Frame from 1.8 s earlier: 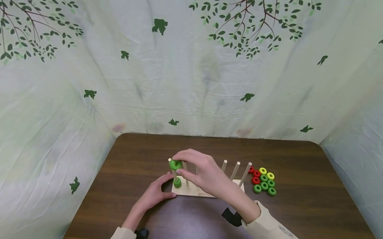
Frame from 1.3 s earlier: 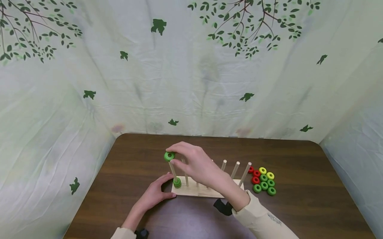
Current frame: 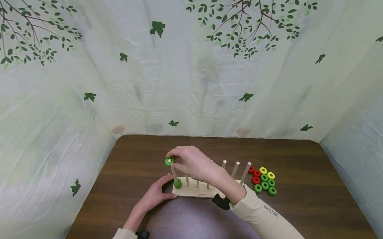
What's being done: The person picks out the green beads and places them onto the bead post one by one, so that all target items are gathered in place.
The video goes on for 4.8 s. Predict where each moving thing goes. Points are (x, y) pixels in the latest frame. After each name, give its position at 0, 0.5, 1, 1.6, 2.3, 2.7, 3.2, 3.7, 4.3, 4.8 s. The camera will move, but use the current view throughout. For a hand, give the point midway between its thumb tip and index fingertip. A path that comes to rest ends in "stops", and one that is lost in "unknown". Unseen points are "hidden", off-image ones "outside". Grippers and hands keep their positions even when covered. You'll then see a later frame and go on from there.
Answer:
green ring bead: (169, 161) (177, 180) stops
right hand: (164, 163) (162, 161) (166, 180) (189, 194) (222, 191) (240, 190) (262, 187) (267, 188) stops

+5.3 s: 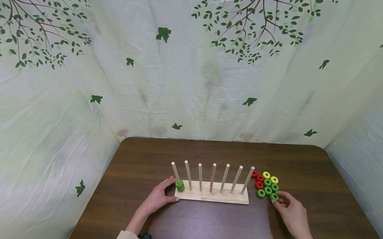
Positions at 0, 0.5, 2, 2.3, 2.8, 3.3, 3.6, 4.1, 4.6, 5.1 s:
green ring bead: (274, 197) (270, 195) (232, 191) (225, 190) (211, 189) (199, 182) (192, 175) (181, 165) (175, 160) (173, 163)
right hand: (268, 196) (263, 194) (226, 193) (219, 192) (205, 191) (194, 184) (186, 177) (176, 166) (169, 162) (167, 165)

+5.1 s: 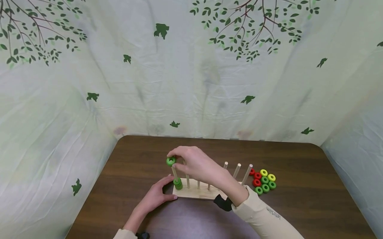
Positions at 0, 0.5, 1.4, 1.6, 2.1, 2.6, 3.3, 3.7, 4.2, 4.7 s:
green ring bead: (171, 161) (171, 162) (177, 179) stops
right hand: (165, 163) (165, 164) (167, 182) (171, 188) (182, 199) (197, 206) (225, 203) (240, 198) (251, 191) (252, 190)

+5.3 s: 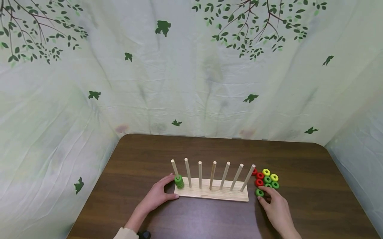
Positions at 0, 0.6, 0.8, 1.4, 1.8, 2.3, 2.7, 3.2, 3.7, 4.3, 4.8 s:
green ring bead: (260, 193) (261, 193) (262, 191) (263, 188) (260, 188) (250, 187) (237, 188) (221, 185) (205, 183) (187, 176) (179, 170)
right hand: (253, 192) (255, 192) (256, 191) (256, 187) (253, 188) (243, 189) (232, 190) (216, 186) (200, 185) (182, 178) (174, 171)

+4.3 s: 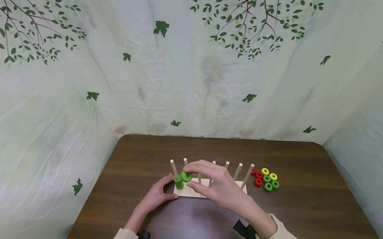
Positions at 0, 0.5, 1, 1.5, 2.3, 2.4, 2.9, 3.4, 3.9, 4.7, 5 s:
green ring bead: (186, 176) (178, 170) (175, 160) (172, 159) (172, 162) (172, 162) (177, 176) stops
right hand: (181, 178) (173, 171) (169, 161) (165, 160) (165, 164) (166, 164) (166, 163) (169, 184) (183, 199) (214, 205) (229, 201)

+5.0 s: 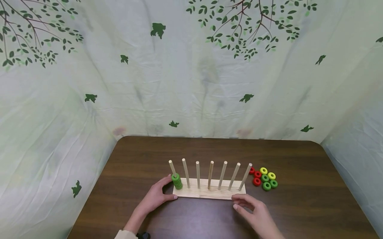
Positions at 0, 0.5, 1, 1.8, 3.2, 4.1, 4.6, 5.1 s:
green ring bead: (266, 186) (266, 186) (266, 186) (265, 186) (268, 188) (266, 192) (264, 190) (255, 188)
right hand: (227, 201) (247, 188) (249, 180) (249, 181) (258, 186) (259, 193) (257, 189) (249, 190)

